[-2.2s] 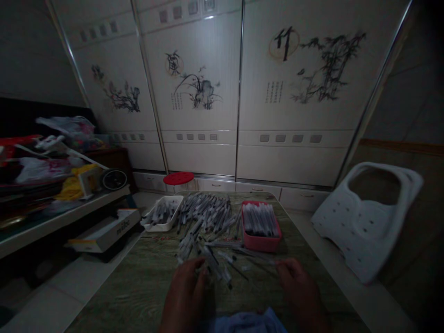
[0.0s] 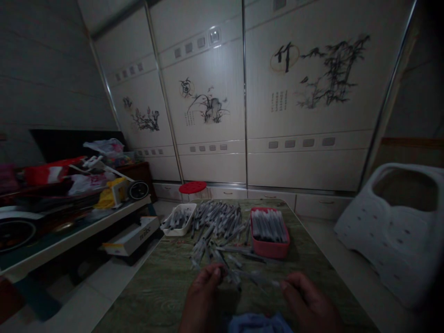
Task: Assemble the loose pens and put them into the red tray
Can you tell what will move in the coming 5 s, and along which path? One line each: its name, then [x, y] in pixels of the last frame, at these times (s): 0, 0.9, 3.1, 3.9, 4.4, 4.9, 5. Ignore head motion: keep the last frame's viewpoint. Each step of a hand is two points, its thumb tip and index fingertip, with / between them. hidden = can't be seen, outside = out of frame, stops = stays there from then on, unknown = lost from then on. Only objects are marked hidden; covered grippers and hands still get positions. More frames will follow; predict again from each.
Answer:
clear gel pen: [264, 279] [277, 270] [235, 282] [235, 284] [233, 280] [247, 257] [263, 244]
left hand: [221, 267]/[222, 269] [238, 284]/[239, 274] [227, 265]/[228, 265] [227, 267]/[227, 266] [224, 264]/[226, 262] [217, 257]/[216, 253] [212, 255]/[210, 254]
right hand: [283, 282]/[282, 297] [296, 272]/[296, 288] unknown

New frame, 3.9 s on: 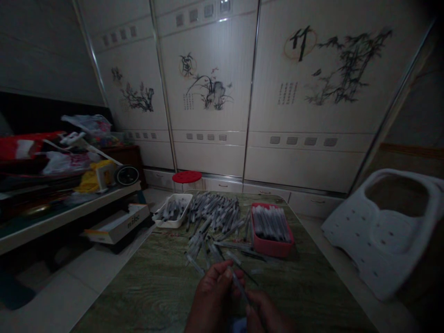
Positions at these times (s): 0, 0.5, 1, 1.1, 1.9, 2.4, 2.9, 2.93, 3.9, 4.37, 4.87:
clear gel pen: [240, 288] [238, 283] [252, 256] [270, 244] [262, 223] hidden hidden hidden hidden hidden hidden
bunch of loose clear pens: [210, 252] [210, 252] [210, 252] [210, 252] [210, 252] [210, 252] [210, 252] [210, 252] [210, 252] [210, 252] [194, 260]
left hand: [233, 269]/[230, 265] [229, 265]/[229, 262] [219, 257]/[216, 250] [213, 254]/[210, 251] [193, 254]/[190, 253] [191, 256]/[188, 255] [188, 256]/[186, 254] [188, 256]/[186, 254] [188, 255]/[187, 254] [179, 258]/[181, 256] [156, 266]/[170, 258]

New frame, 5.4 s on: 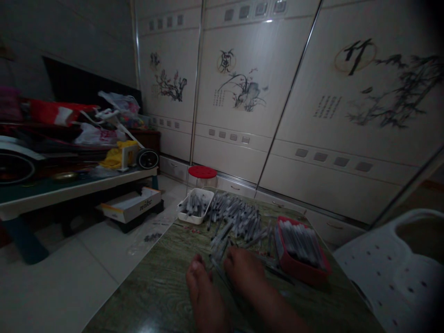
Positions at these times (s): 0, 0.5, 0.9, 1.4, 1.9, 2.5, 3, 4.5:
bunch of loose clear pens: [221, 263] [227, 271] [226, 275] [230, 270] [240, 274] [240, 274] [240, 275] hidden
left hand: [193, 264]/[200, 256] [191, 263]/[199, 257] [193, 262]/[199, 257] [198, 260]/[203, 254] [205, 258]/[210, 253] [206, 258]/[209, 253] [204, 257]/[208, 252] [193, 262]/[201, 255]
right hand: [231, 260]/[229, 263] [218, 241]/[219, 232] [216, 245]/[216, 236] [247, 275]/[241, 275] [268, 281]/[259, 265] [264, 256]/[256, 251] [245, 240]/[248, 232] unknown

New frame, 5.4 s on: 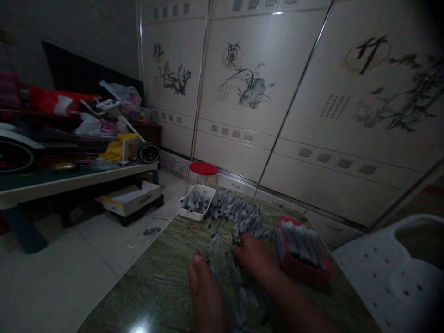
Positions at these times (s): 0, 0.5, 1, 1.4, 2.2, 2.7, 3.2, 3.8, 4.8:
clear gel pen: hidden hidden hidden hidden hidden hidden [268, 278] [262, 279] [239, 272]
bunch of loose clear pens: [233, 281] [234, 287] [234, 288] [233, 294] [260, 291] [279, 299] stops
right hand: [236, 247]/[242, 247] [239, 269]/[238, 264] [221, 244]/[214, 240] [217, 254]/[214, 256] [318, 309]/[308, 305] [314, 317]/[308, 319] [310, 319]/[307, 324] outside/[320, 332] outside

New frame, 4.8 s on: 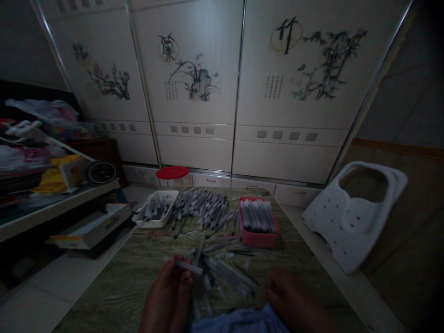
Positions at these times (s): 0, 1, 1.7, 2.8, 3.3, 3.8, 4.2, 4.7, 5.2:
clear gel pen: [186, 265] [180, 270] [191, 272] [193, 272] [208, 279] [223, 286] [206, 274] [207, 275] [209, 276]
thin black pen refill: hidden [256, 277] [262, 276] [238, 294] [242, 295] hidden hidden hidden hidden
left hand: [179, 262]/[180, 260] [172, 264]/[175, 263] [184, 259]/[188, 268] [191, 261]/[194, 269] [210, 269]/[210, 277] [219, 274]/[218, 282] [203, 270]/[200, 272] [201, 270]/[200, 269] unknown
right hand: [274, 291]/[270, 295] [281, 293]/[265, 279] [282, 304]/[270, 299] [254, 309]/[249, 317] [248, 308]/[243, 298] unknown

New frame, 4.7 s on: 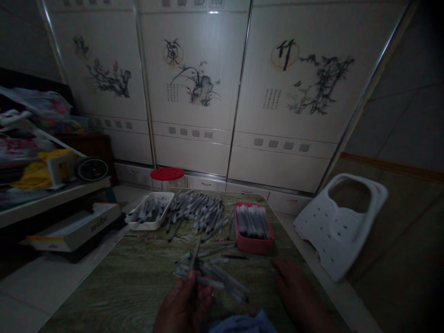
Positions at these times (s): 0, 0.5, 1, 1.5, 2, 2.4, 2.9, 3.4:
clear gel pen: [203, 280] [205, 281] [207, 281] [207, 282] [209, 283] [181, 273] [165, 270] [155, 271]
small clear pen end cap: hidden [269, 271] [253, 278] [234, 284] [234, 283] hidden hidden hidden
bunch of loose clear pens: [219, 277] [219, 277] [219, 277] [219, 277] [219, 277] [219, 277] [219, 277] [161, 297]
right hand: [280, 278]/[271, 264] [273, 270]/[269, 269] [254, 274]/[256, 273] [237, 276]/[240, 284] [236, 280]/[240, 285] [260, 286]/[260, 292] [252, 284]/[249, 289] [207, 289]/[200, 293]

